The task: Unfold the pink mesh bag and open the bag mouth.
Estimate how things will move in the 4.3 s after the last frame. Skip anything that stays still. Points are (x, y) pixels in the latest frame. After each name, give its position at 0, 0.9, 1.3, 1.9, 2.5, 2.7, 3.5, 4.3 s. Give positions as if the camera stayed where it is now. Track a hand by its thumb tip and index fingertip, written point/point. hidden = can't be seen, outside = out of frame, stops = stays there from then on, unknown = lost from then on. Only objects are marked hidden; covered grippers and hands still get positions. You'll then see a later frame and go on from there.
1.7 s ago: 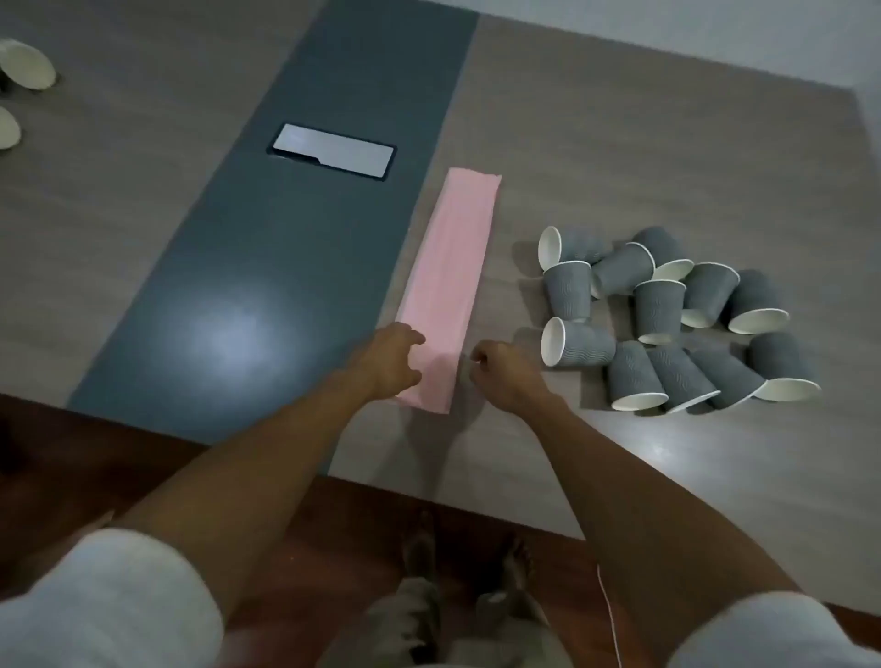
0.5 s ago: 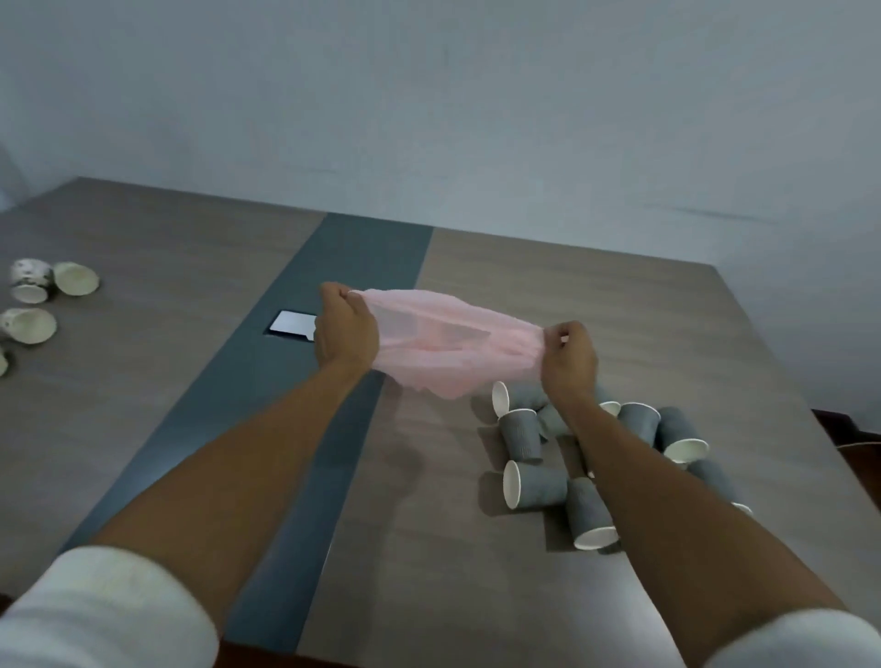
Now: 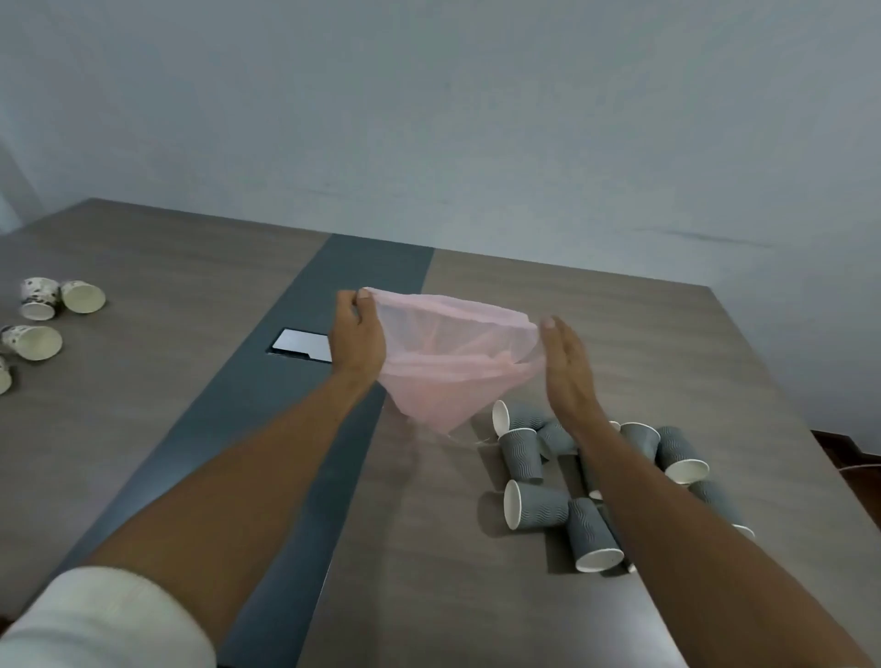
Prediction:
pink mesh bag: (447, 355) (441, 422) (447, 439) (460, 431) (406, 393) (404, 404) (421, 410) (444, 378)
left hand: (360, 291)/(368, 306) (351, 408)/(369, 397) (345, 374)/(356, 381) (425, 357)/(426, 367) (360, 327)/(366, 339) (361, 335)/(367, 347) (372, 393)/(364, 387) (390, 422)/(377, 334)
right hand: (535, 328)/(537, 327) (532, 396)/(529, 408) (536, 399)/(529, 406) (526, 348)/(509, 370) (498, 421)/(491, 415) (434, 414)/(441, 414) (475, 413)/(477, 415) (508, 388)/(511, 335)

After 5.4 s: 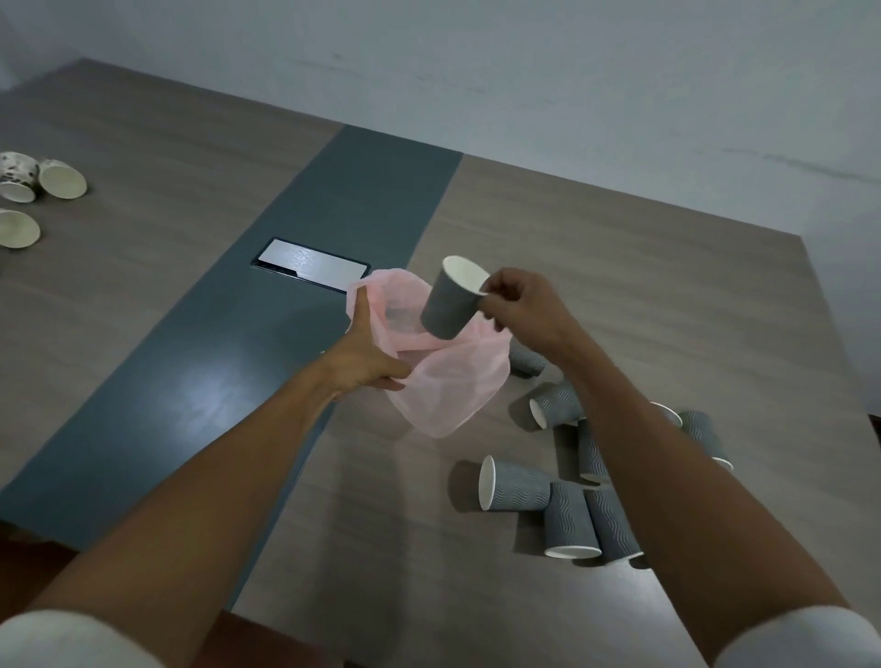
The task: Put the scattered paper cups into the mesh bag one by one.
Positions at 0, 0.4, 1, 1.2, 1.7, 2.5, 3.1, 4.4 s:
pink mesh bag: (438, 365) (419, 403) (443, 393) (444, 395) (449, 380) (449, 375) (447, 367) (444, 368)
gray ribbed paper cup: (453, 298) (415, 357) stops
gray ribbed paper cup: (524, 359) (524, 359) (517, 335) (522, 300) (465, 383) stops
gray ribbed paper cup: (555, 405) (555, 405) (555, 405) (555, 405) (555, 405) (546, 331) (444, 337) hidden
left hand: (409, 378)/(367, 284) (374, 415)/(331, 331) (384, 368)/(381, 350) (373, 337)/(389, 305) (388, 321)/(405, 265) (392, 319)/(410, 265) (394, 311)/(416, 264) (389, 310)/(412, 261)
right hand: (487, 307)/(483, 305) (453, 332)/(441, 335) (523, 341)/(520, 326) (540, 311)/(539, 307) (515, 362)/(508, 339) (530, 324)/(549, 302) (507, 338)/(511, 304) (495, 361)/(494, 354)

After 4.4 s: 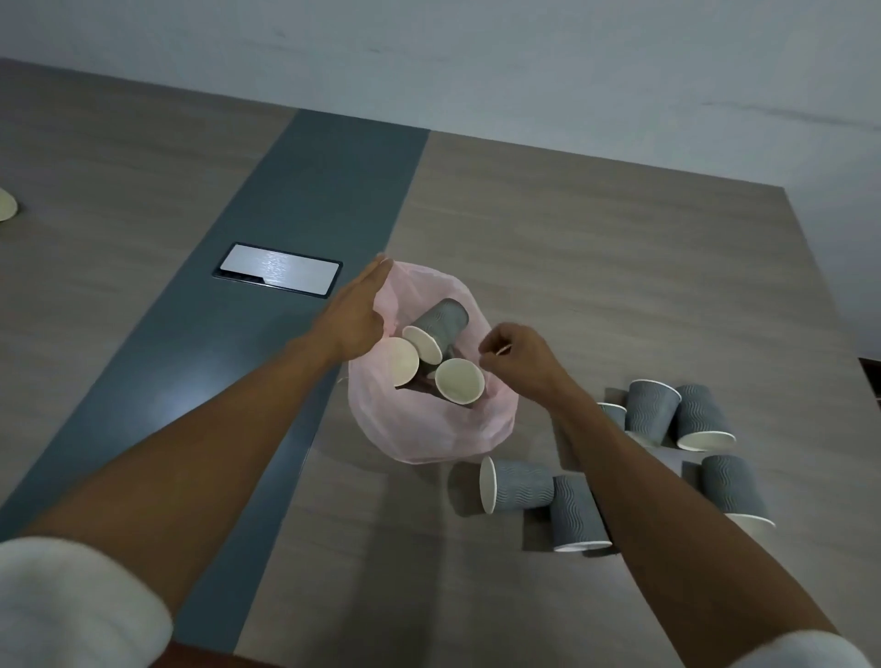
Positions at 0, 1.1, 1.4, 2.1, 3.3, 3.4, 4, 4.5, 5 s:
pink mesh bag: (431, 372) (420, 385) (422, 383) (424, 386) (469, 334) (484, 335) (565, 346) (570, 358) (561, 357)
gray ribbed paper cup: (516, 485) (403, 396) (402, 414) (402, 414) hidden hidden hidden hidden hidden
gray ribbed paper cup: (578, 514) (578, 514) (578, 514) (469, 380) (520, 333) stops
gray ribbed paper cup: (611, 416) (611, 416) (611, 416) (611, 416) (611, 416) (611, 416) (611, 416) (611, 447) (564, 339)
left hand: (365, 317)/(384, 261) (354, 366)/(359, 291) (371, 360)/(369, 296) (355, 349)/(377, 290) (363, 283)/(377, 266) (368, 280)/(383, 265) (464, 348)/(468, 329) (482, 367)/(496, 316) (480, 350)/(490, 294)
right hand: (484, 360)/(483, 353) (420, 404)/(434, 357) (509, 431)/(519, 426) (483, 370)/(494, 375) (582, 282)/(579, 262) (611, 288)/(609, 259) (673, 343)/(689, 311) (622, 432)/(614, 432) (598, 341)/(593, 342)

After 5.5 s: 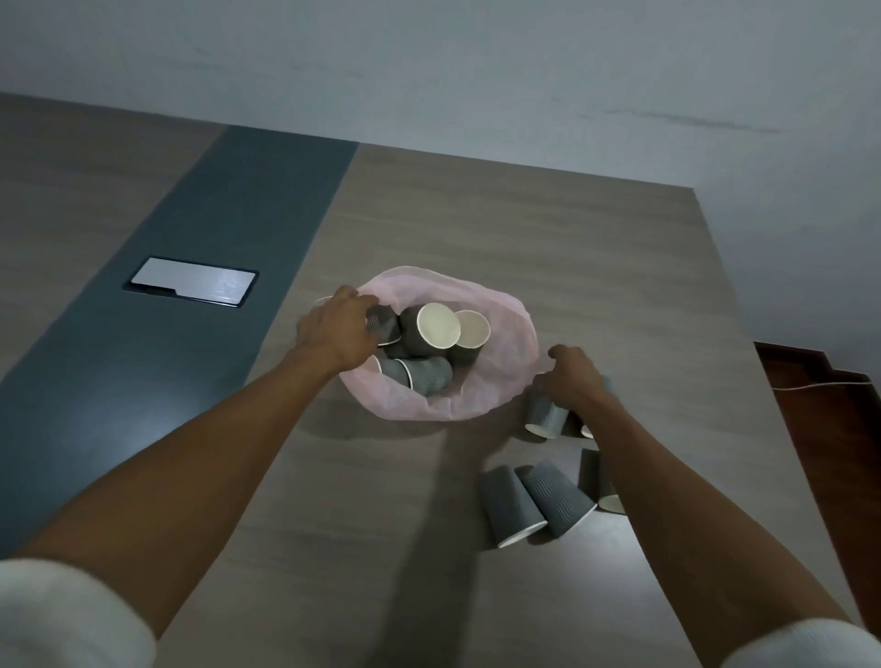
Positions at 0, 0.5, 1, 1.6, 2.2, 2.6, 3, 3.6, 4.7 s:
pink mesh bag: (440, 344) (425, 349) (424, 334) (454, 303) (525, 313) (523, 320) (514, 322) (508, 326) (500, 318)
gray ribbed paper cup: (548, 409) (537, 398) (434, 258) (525, 281) stops
gray ribbed paper cup: (600, 405) (600, 405) (600, 405) (600, 405) (600, 405) (602, 372) (490, 333) (454, 358) (454, 358)
gray ribbed paper cup: (610, 485) (610, 485) (610, 485) (610, 485) (610, 485) (610, 485) (610, 485) (634, 481) (486, 284)
left hand: (375, 331)/(375, 307) (383, 298)/(401, 277) (370, 274)/(399, 241) (387, 256)/(407, 214) (467, 318)/(466, 261) (464, 347)/(463, 282) (460, 366)/(450, 280) (458, 344)/(449, 294) (433, 302)/(446, 256)
right hand: (544, 377)/(553, 362) (537, 364)/(543, 370) (462, 289)/(459, 280) (530, 312)/(518, 314) (599, 406)/(597, 357) (637, 375)/(632, 368) (538, 338)/(529, 345) (595, 444)/(615, 435) (521, 380)/(515, 381)

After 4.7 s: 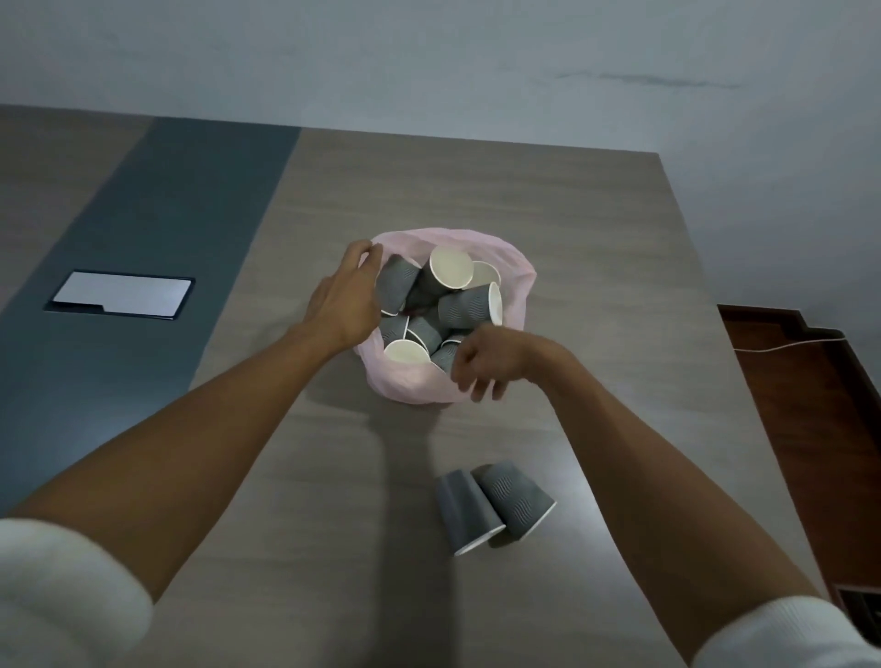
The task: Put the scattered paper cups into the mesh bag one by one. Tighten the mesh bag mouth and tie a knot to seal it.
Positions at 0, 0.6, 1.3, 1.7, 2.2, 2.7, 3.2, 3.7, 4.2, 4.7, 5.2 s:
pink mesh bag: (443, 314) (444, 321) (438, 322) (441, 323) (438, 321) (429, 323) (424, 320) (429, 323) (417, 376) (389, 426) (405, 425)
gray ribbed paper cup: (468, 511) (455, 507) (413, 318) (438, 335) (438, 335) (438, 335) (438, 335) (438, 335) hidden hidden hidden
gray ribbed paper cup: (518, 499) (518, 499) (518, 499) (515, 498) (457, 402) (397, 296) (373, 319) (373, 319) hidden hidden hidden
left hand: (368, 303)/(379, 252) (374, 327)/(383, 279) (389, 331)/(392, 267) (403, 338)/(397, 282) (398, 333)/(378, 267) (362, 316)/(358, 259) (347, 311)/(324, 286) (312, 253)/(311, 254) (209, 283)/(222, 272) (136, 308)/(168, 295) (190, 268)/(176, 272)
right hand: (467, 381)/(462, 382) (451, 470)/(449, 468) (460, 331)/(456, 339) (497, 474)/(491, 460) (470, 380)/(466, 376) (454, 288)/(442, 282) (485, 343)/(485, 340) (550, 272)/(564, 258) (632, 321)/(631, 317) (659, 339)/(637, 326) (664, 329)/(663, 369)

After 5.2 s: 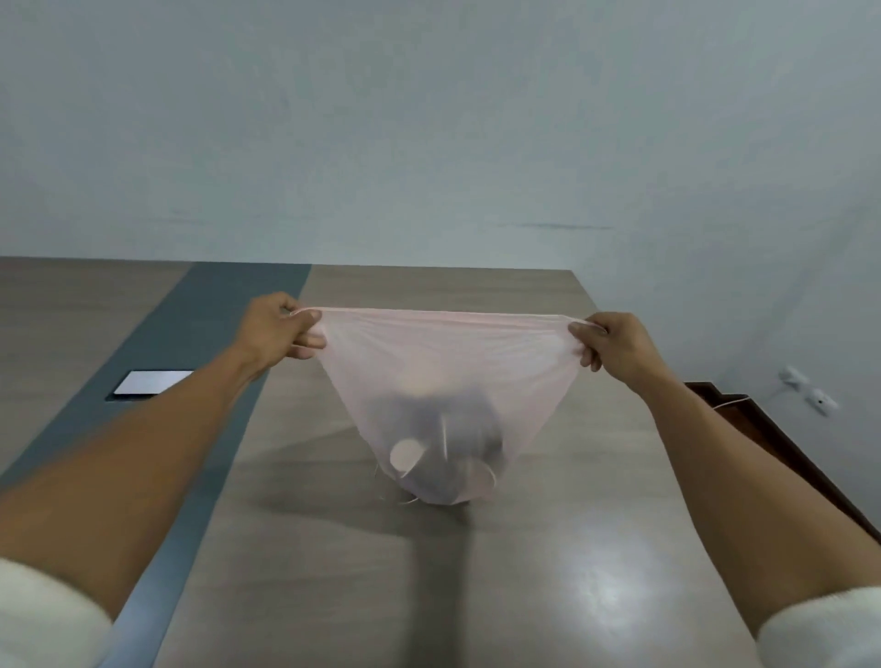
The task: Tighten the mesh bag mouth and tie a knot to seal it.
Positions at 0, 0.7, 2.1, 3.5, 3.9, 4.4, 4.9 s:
pink mesh bag: (445, 399) (466, 417) (437, 453) (434, 496) (424, 494) (432, 503) (416, 505)
left hand: (318, 312)/(307, 316) (355, 318)/(353, 334) (431, 367)/(431, 390) (443, 435)/(435, 453) (420, 433)/(411, 458) (449, 450)/(438, 466) (387, 425)/(381, 433)
right hand: (579, 325)/(584, 348) (469, 381)/(482, 328) (468, 387)/(471, 393) (467, 420)/(475, 443) (518, 436)/(529, 446) (451, 444)/(465, 406) (435, 453)/(461, 417)

